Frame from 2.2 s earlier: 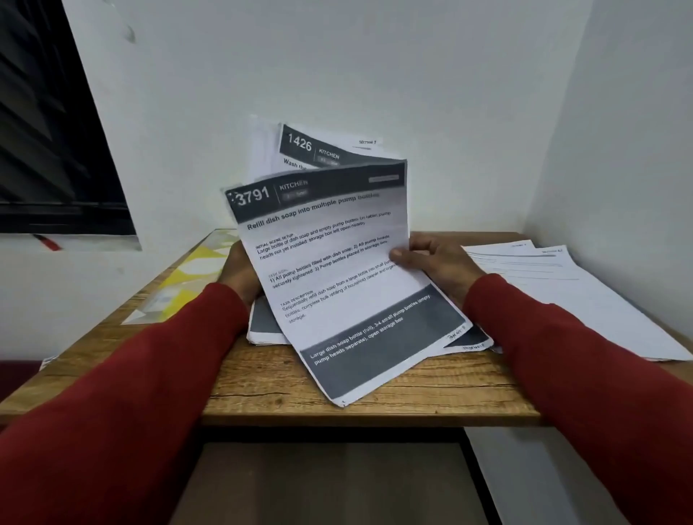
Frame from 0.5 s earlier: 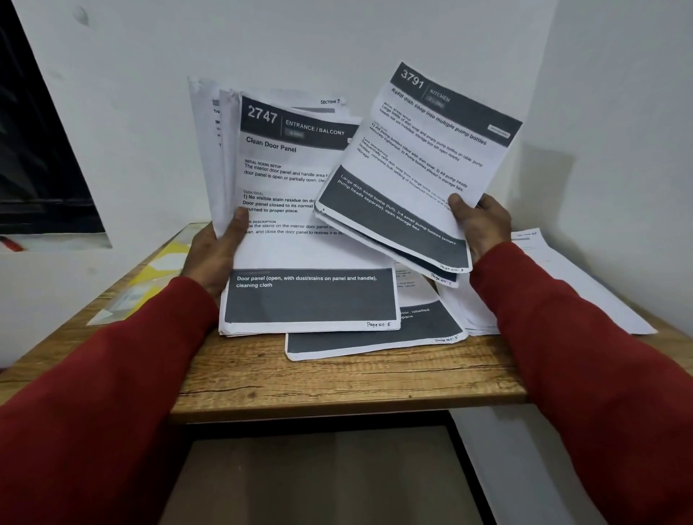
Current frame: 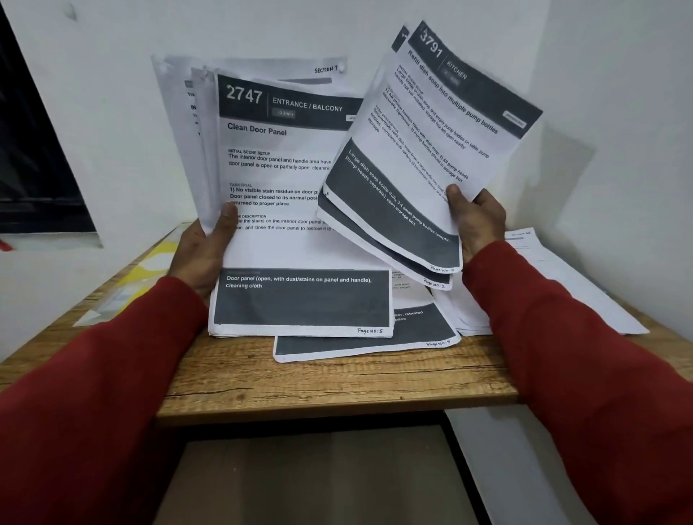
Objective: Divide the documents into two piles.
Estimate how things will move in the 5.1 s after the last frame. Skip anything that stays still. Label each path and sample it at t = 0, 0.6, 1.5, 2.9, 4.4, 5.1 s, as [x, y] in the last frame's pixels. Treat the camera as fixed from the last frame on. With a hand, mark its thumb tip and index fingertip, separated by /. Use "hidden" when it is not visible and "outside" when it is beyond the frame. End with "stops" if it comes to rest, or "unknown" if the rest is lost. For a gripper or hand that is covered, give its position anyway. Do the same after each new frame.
stack of printed documents: [284, 206] [281, 202] [271, 209] [254, 214] [244, 214] [252, 227]
sheets headed 3791 Kitchen: [428, 157] [420, 157] [399, 174] [380, 248] [377, 233] [482, 129]
sheets headed 3414 Living Room: [414, 319] [414, 319] [414, 319] [414, 319] [378, 324] [351, 165]
left hand: [233, 205]/[250, 207] [233, 205]/[248, 206] [236, 209]/[250, 214] [217, 206]/[224, 216] [193, 206]/[196, 211] [198, 220]/[199, 229]
right hand: [448, 190]/[454, 193] [444, 191]/[449, 194] [432, 199]/[437, 190] [419, 241]/[427, 234] [422, 222]/[429, 219] [504, 166]/[515, 174]

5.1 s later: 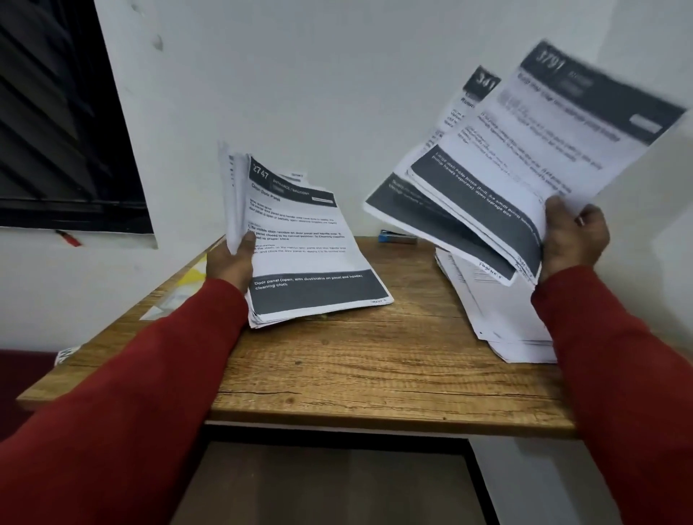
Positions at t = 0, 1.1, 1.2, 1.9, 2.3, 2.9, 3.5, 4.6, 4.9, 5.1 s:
stack of printed documents: [300, 240] [278, 220] [240, 210] [337, 233] [303, 232] [272, 220] [307, 237] [331, 218] stops
sheets headed 3791 Kitchen: [533, 160] [442, 257] [429, 272] [462, 338] stops
sheets headed 3414 Living Room: [417, 195] [291, 213] [255, 201] [360, 232] [397, 224] [365, 229] [407, 201] [452, 180] [455, 181] [448, 181]
left hand: [253, 231]/[252, 239] [243, 221]/[238, 222] [222, 221]/[217, 223] [303, 237]/[305, 237] [300, 231]/[305, 233] [305, 245]/[309, 239] [301, 229]/[307, 234] [289, 222]/[298, 221] stops
right hand: [552, 196]/[564, 205] [470, 259]/[479, 245] [465, 268]/[473, 250] [415, 243]/[423, 246] [444, 228]/[445, 226] [418, 246]/[416, 247] [451, 232]/[453, 230] [480, 215]/[502, 199] stops

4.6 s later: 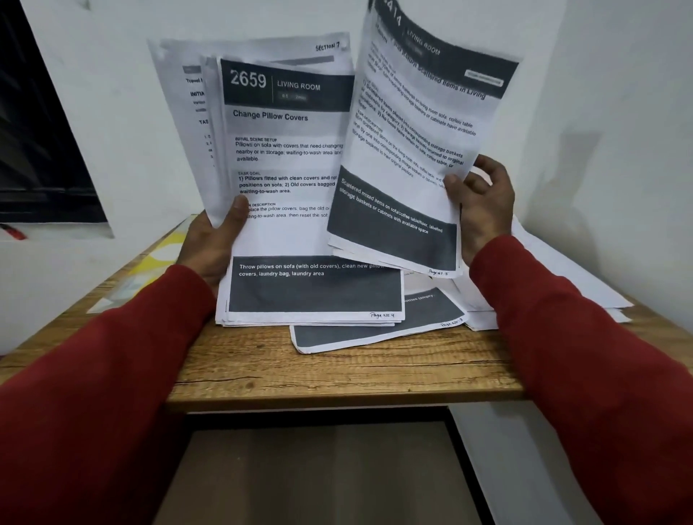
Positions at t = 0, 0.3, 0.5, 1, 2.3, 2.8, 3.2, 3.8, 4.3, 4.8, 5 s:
stack of printed documents: [290, 193] [288, 190] [288, 193] [266, 200] [260, 206] [284, 214] [220, 191] [184, 167] [298, 207] [285, 204] [291, 199]
sheets headed 3414 Living Room: [414, 146] [417, 147] [410, 147] [388, 163] [369, 188] [417, 153] [391, 200] [356, 268] [410, 305] stops
sheets headed 2946 Kitchen: hidden hidden hidden hidden [264, 218] [298, 220] [228, 195] [190, 170] [301, 213] [417, 149] [444, 147]
left hand: [244, 199]/[255, 198] [243, 199]/[257, 198] [243, 198]/[256, 200] [243, 202]/[251, 205] [244, 200]/[253, 210] [240, 198]/[250, 208] [170, 187]/[170, 197] [139, 184]/[149, 191] [243, 197]/[253, 203] stops
right hand: [445, 183]/[466, 166] [444, 182]/[465, 164] [443, 183]/[467, 164] [432, 193]/[442, 179] [415, 204]/[415, 197] [446, 194]/[449, 192] [430, 221]/[429, 210] [396, 256]/[391, 249] [378, 207]/[379, 215] [448, 180]/[447, 189] [456, 183]/[461, 192]

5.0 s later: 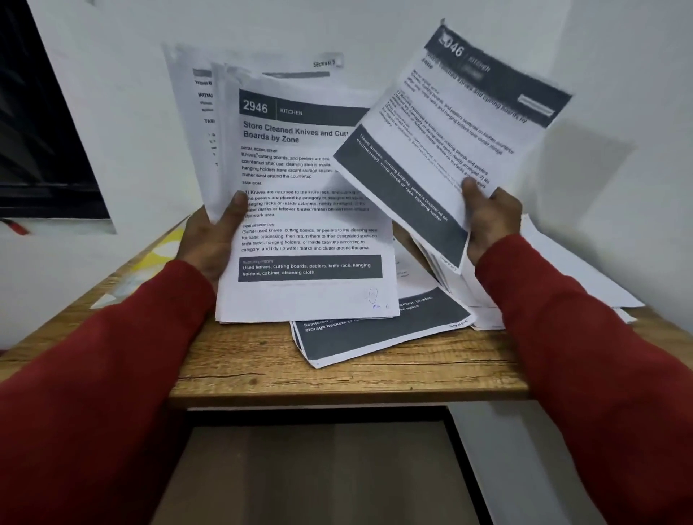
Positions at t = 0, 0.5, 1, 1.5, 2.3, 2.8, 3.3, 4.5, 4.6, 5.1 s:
stack of printed documents: [295, 197] [263, 205] [252, 193] [288, 197] [176, 169] [313, 217] [250, 194] [125, 82] [96, 86] [110, 202]
sheets headed 2946 Kitchen: [449, 146] [357, 180] [353, 208] [416, 162] [364, 278] [316, 309] stops
white sheets titled Office Desk Pre-Meeting Tidying: hidden hidden [258, 225] [299, 208] [190, 171] [313, 219] [276, 176] [205, 241] [216, 236] [234, 212]
left hand: [246, 195]/[255, 196] [251, 200]/[256, 206] [252, 200]/[261, 199] [242, 194]/[248, 195] [158, 188]/[162, 199] [270, 206]/[279, 206] [180, 182]/[199, 185] [138, 231]/[147, 221] [150, 237]/[158, 226] [116, 210]/[143, 214]
right hand: [460, 183]/[465, 191] [394, 208]/[389, 202] [398, 210]/[398, 205] [442, 193]/[456, 176] [394, 241]/[406, 216] [363, 221]/[355, 209] [354, 168]/[368, 202] [263, 206]/[262, 211] [274, 210]/[271, 214] [297, 198]/[293, 198]

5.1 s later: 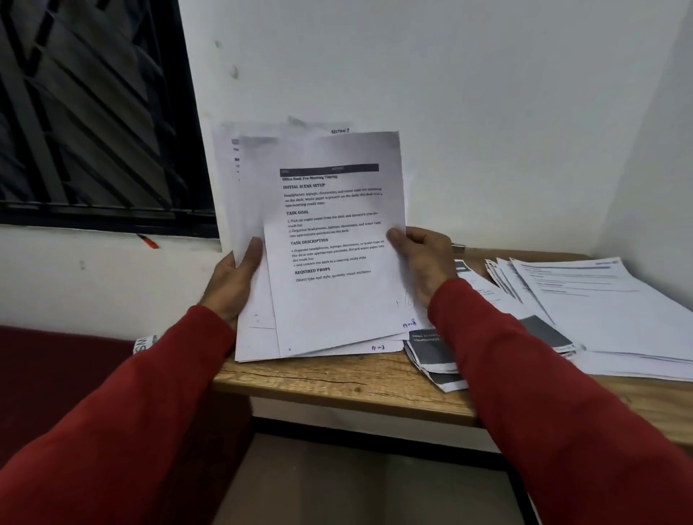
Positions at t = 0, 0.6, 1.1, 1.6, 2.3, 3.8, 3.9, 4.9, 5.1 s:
stack of printed documents: [251, 233] [303, 248] [238, 213] [226, 203] [215, 195] [198, 208] [140, 194] [328, 270] [325, 270]
white sheets titled Office Desk Pre-Meeting Tidying: [338, 244] [423, 187] [348, 236] [337, 261] [328, 247] [373, 231] [358, 262] [333, 371] [333, 371]
white sheets titled Washing Machine Exterior Cleaning: hidden hidden hidden hidden hidden [209, 217] [154, 203] [332, 272] [331, 272]
left hand: [258, 239]/[270, 242] [250, 237]/[264, 241] [260, 244]/[271, 249] [266, 248]/[276, 250] [242, 229]/[265, 240] [133, 206]/[140, 220] [77, 190]/[79, 206] [281, 249]/[295, 256] [278, 249]/[293, 255]
right hand: [391, 234]/[388, 234] [437, 225]/[437, 215] [381, 240]/[384, 233] [381, 241]/[379, 237] [379, 241]/[375, 235] [405, 255]/[420, 235] [392, 267]/[411, 240] [373, 253]/[369, 243] [377, 249]/[384, 241]

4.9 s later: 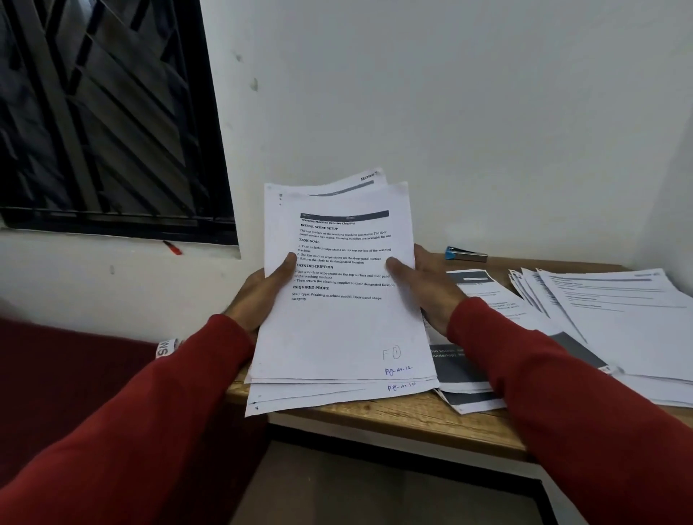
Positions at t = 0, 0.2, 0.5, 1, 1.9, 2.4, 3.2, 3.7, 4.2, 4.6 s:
stack of printed documents: [341, 279] [338, 279] [276, 249] [138, 193] [314, 255] [280, 222] [340, 259] [315, 255] [271, 201] [273, 208]
white sheets titled Washing Machine Exterior Cleaning: [344, 281] [343, 282] [370, 251] [364, 284] [501, 191] [365, 263] [482, 195] [390, 254] [361, 261] [374, 245]
left hand: [293, 258]/[307, 265] [290, 258]/[305, 264] [281, 257]/[292, 260] [102, 201]/[114, 203] [265, 249]/[276, 248] [321, 264]/[322, 261] [295, 245]/[310, 248] [295, 247]/[306, 248] [307, 258]/[309, 250] [304, 248]/[310, 246]
right hand: [387, 262]/[383, 252] [391, 258]/[399, 250] [425, 241]/[420, 252] [414, 263]/[408, 273] [515, 218]/[502, 228] [409, 253]/[406, 252] [502, 232]/[507, 231] [410, 250]/[407, 243] [408, 251]/[409, 244] [421, 243]/[423, 239]

